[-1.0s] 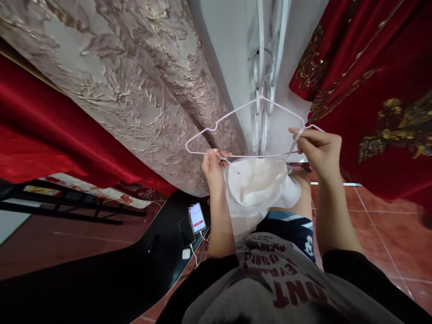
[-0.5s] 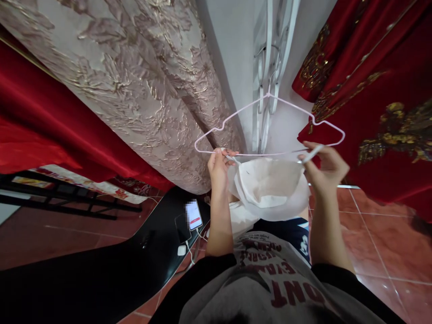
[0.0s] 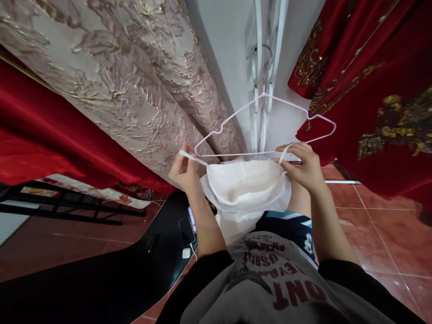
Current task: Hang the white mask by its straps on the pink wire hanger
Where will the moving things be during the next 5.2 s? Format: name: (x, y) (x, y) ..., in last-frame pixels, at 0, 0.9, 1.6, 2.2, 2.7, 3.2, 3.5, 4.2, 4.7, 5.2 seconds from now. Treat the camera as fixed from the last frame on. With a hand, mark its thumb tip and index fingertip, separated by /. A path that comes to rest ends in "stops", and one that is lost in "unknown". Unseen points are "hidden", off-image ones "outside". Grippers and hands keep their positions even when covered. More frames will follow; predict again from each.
white fabric mask with straps: (246, 189) (258, 188) (261, 182) (260, 186) (256, 185) (250, 184) (260, 180) (267, 187) (261, 190) (257, 188)
left hand: (194, 151)/(187, 145) (216, 151)/(218, 155) (208, 149)/(211, 154) (214, 149)/(217, 155) (223, 158)/(229, 162) (209, 151)/(213, 148) (220, 148)/(224, 154) (223, 149)/(226, 154) stops
right hand: (276, 159)/(276, 155) (284, 161)/(286, 149) (296, 131)/(301, 128) (302, 134)/(303, 116) (265, 155)/(262, 154) (262, 159)/(255, 156) (303, 147)/(304, 136) (334, 141)/(322, 142) (300, 150)/(317, 168) (272, 158)/(275, 146)

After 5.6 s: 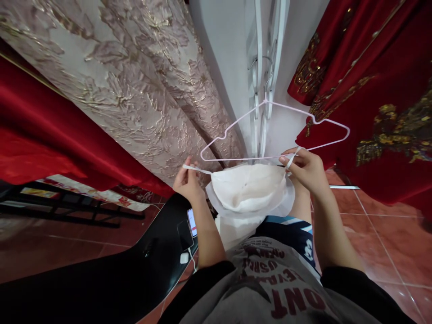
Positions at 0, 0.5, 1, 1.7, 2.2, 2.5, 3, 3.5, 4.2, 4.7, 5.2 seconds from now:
pink wire hanger: (269, 132) (267, 132) (263, 131) (263, 133) (265, 132) (263, 132) stops
white fabric mask with straps: (248, 192) (256, 192) (257, 192) (256, 191) (258, 187) (252, 191) (252, 189) (249, 188) (256, 187) (258, 191) (265, 185)
left hand: (193, 164)/(189, 160) (221, 137)/(219, 141) (206, 150)/(210, 157) (201, 150)/(206, 159) (239, 161)/(240, 160) (218, 160)/(223, 164) (206, 153)/(211, 159) (211, 152)/(218, 156) (215, 152)/(222, 160) stops
right hand: (278, 159)/(282, 159) (277, 161)/(280, 161) (295, 159)/(296, 152) (307, 137)/(302, 125) (264, 159)/(262, 159) (261, 158)/(260, 161) (261, 160)/(261, 163) (260, 165)/(254, 163) (300, 153)/(307, 151) (297, 156)/(297, 147) (347, 132)/(344, 123)

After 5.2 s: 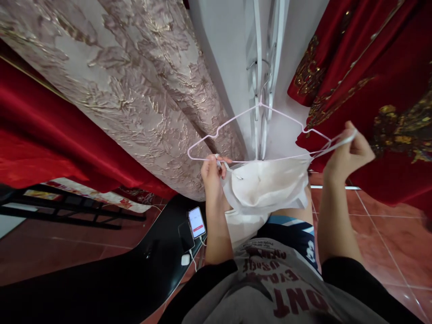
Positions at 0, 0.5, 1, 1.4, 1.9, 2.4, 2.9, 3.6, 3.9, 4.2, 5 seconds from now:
pink wire hanger: (261, 134) (262, 134) (261, 135) (260, 135) (259, 133) (261, 135) (260, 134) (264, 135) (263, 132) (269, 131) (262, 132)
white fabric mask with straps: (266, 186) (253, 193) (248, 194) (252, 193) (259, 191) (262, 189) (261, 190) stops
left hand: (213, 152)/(220, 161) (211, 160)/(212, 159) (204, 144)/(205, 140) (209, 137)/(213, 139) (218, 152)/(220, 158) (218, 155)/(220, 161) (219, 156)/(220, 161) (219, 155)/(221, 162) (224, 158)/(227, 161) (213, 155)/(221, 159) (213, 153)/(220, 163)
right hand: (347, 133)/(344, 124) (279, 160)/(281, 154) (277, 162)/(280, 153) (276, 163)/(277, 155) (300, 159)/(309, 146) (301, 139)/(313, 135) (294, 152)/(300, 138) (290, 158)/(293, 149) (263, 168)/(258, 158) (267, 166)/(264, 160) (289, 162)/(293, 158)

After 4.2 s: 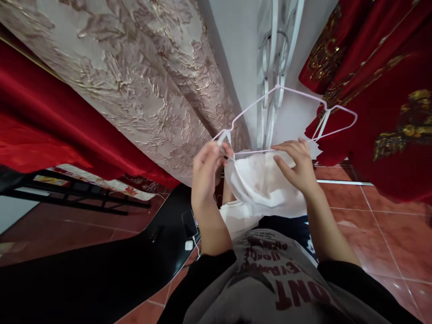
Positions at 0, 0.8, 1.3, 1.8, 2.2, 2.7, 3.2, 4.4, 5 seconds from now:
pink wire hanger: (279, 121) (272, 122) (272, 123) (271, 122) (275, 124) (275, 124) (272, 124) stops
white fabric mask with straps: (263, 183) (263, 182) (265, 182) (271, 178) (269, 186) (252, 187) (256, 187) (273, 180) (269, 183)
left hand: (219, 144)/(227, 150) (218, 142)/(225, 154) (221, 144)/(225, 156) (217, 140)/(221, 155) (223, 144)/(226, 156) (193, 155)/(189, 147) (219, 123)/(222, 132) (225, 144)/(224, 152) (223, 141)/(223, 150)
right hand: (275, 158)/(271, 152) (297, 155)/(302, 151) (299, 152)/(302, 150) (351, 118)/(371, 103) (299, 153)/(300, 144) (288, 155)/(291, 142) (280, 160)/(284, 145) (323, 145)/(346, 118) (321, 128)/(335, 134)

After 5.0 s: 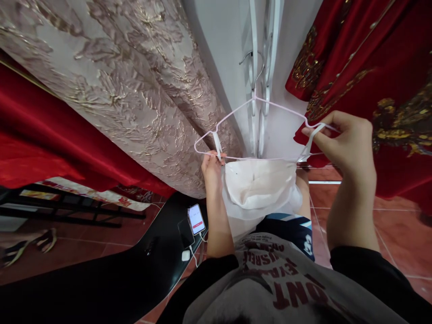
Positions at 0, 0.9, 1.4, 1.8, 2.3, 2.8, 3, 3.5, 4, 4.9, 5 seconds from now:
white fabric mask with straps: (261, 186) (253, 187) (250, 186) (254, 184) (257, 185) (260, 182) (266, 181) (254, 191) (241, 191) (253, 187) (258, 184)
left hand: (215, 148)/(216, 156) (222, 157)/(224, 157) (187, 153)/(180, 144) (214, 153)/(223, 159) (214, 154)/(223, 161) (214, 153)/(222, 161) (214, 153)/(221, 161) (217, 155)/(225, 160) (205, 148)/(200, 141) (213, 149)/(217, 155) (210, 151)/(215, 157)
right hand: (304, 132)/(317, 138) (254, 162)/(249, 155) (259, 159)/(254, 158) (268, 161)/(264, 152) (285, 156)/(288, 153) (301, 127)/(305, 109) (313, 143)/(318, 128) (272, 160)/(273, 152) (267, 167)/(270, 151) (277, 165)/(289, 142) (297, 156)/(326, 133)

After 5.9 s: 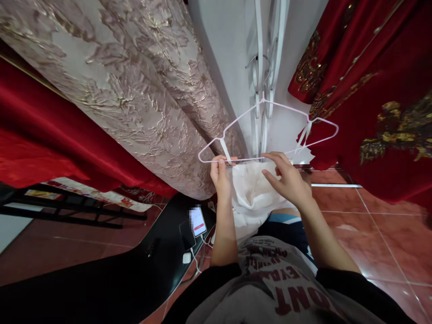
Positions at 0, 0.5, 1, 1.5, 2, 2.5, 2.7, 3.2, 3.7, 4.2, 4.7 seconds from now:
white fabric mask with straps: (258, 188) (259, 189) (259, 186) (261, 188) (266, 184) (265, 183) (269, 183) (256, 191) (250, 190) (257, 186) (273, 185)
left hand: (222, 157)/(226, 160) (197, 155)/(200, 147) (224, 156)/(229, 162) (220, 155)/(225, 162) (217, 153)/(223, 162) (219, 154)/(225, 162) (218, 155)/(224, 163) (215, 159)/(214, 155) (217, 138)/(217, 135) (222, 147)/(222, 148) (220, 151)/(221, 155)
right hand: (263, 171)/(260, 156) (268, 164)/(266, 157) (272, 170)/(275, 153) (290, 163)/(284, 164) (324, 136)/(334, 122) (320, 126)/(332, 109) (331, 136)/(353, 126) (282, 160)/(285, 148) (282, 160)/(286, 150) (276, 161)/(280, 151) (321, 139)/(329, 125)

